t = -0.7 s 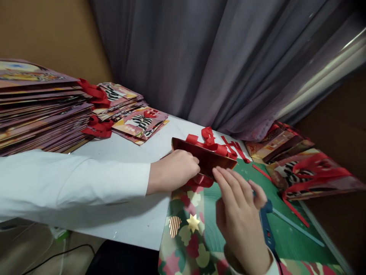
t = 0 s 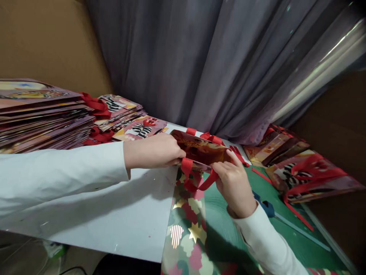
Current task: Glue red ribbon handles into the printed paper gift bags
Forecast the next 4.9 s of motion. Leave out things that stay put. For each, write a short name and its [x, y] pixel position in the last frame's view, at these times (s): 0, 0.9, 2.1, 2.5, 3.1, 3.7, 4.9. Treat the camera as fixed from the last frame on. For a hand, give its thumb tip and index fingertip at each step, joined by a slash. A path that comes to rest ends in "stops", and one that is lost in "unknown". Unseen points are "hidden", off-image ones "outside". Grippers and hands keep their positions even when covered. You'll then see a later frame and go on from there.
printed paper gift bag with red ribbon handles: [200, 154] [207, 157] [193, 163] [200, 160] [214, 157] [194, 158] [196, 163]
left hand: [180, 162]/[175, 166] [181, 136]/[194, 151] [192, 183]/[191, 192] unknown
right hand: [219, 168]/[213, 177] [215, 168]/[209, 168] [197, 186]/[193, 182] [204, 176]/[200, 174] [203, 171]/[198, 170] [199, 177]/[191, 176] [195, 182]/[194, 187]

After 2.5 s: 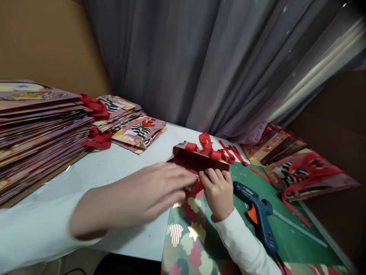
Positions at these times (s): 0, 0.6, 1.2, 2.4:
printed paper gift bag with red ribbon handles: [199, 160] [212, 157] [193, 158] [195, 163]
right hand: [203, 176]/[199, 173] [202, 170]/[197, 169] [198, 176]/[191, 176] [194, 182]/[194, 186]

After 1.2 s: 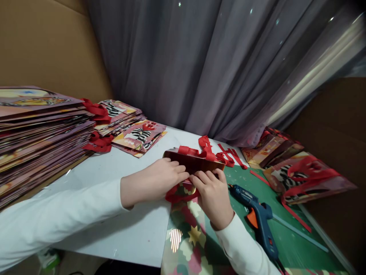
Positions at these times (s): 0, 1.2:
left hand: [175, 181]/[185, 179] [186, 184]/[185, 187]
right hand: [198, 180]/[191, 179] [194, 185]/[194, 190]

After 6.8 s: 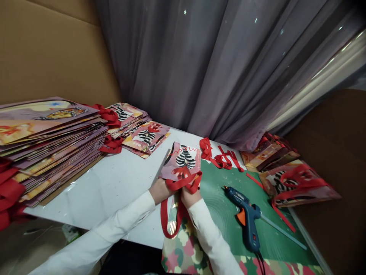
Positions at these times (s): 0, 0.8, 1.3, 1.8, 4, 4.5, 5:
printed paper gift bag with red ribbon handles: [182, 164] [182, 190] [180, 206] [188, 188] [131, 204] [125, 204] [103, 202]
right hand: [180, 187]/[177, 177] [213, 205]/[201, 199] [216, 228]/[208, 211] [217, 204]/[229, 193] [223, 176]/[221, 171] [221, 176]/[221, 169] [206, 190]/[203, 174]

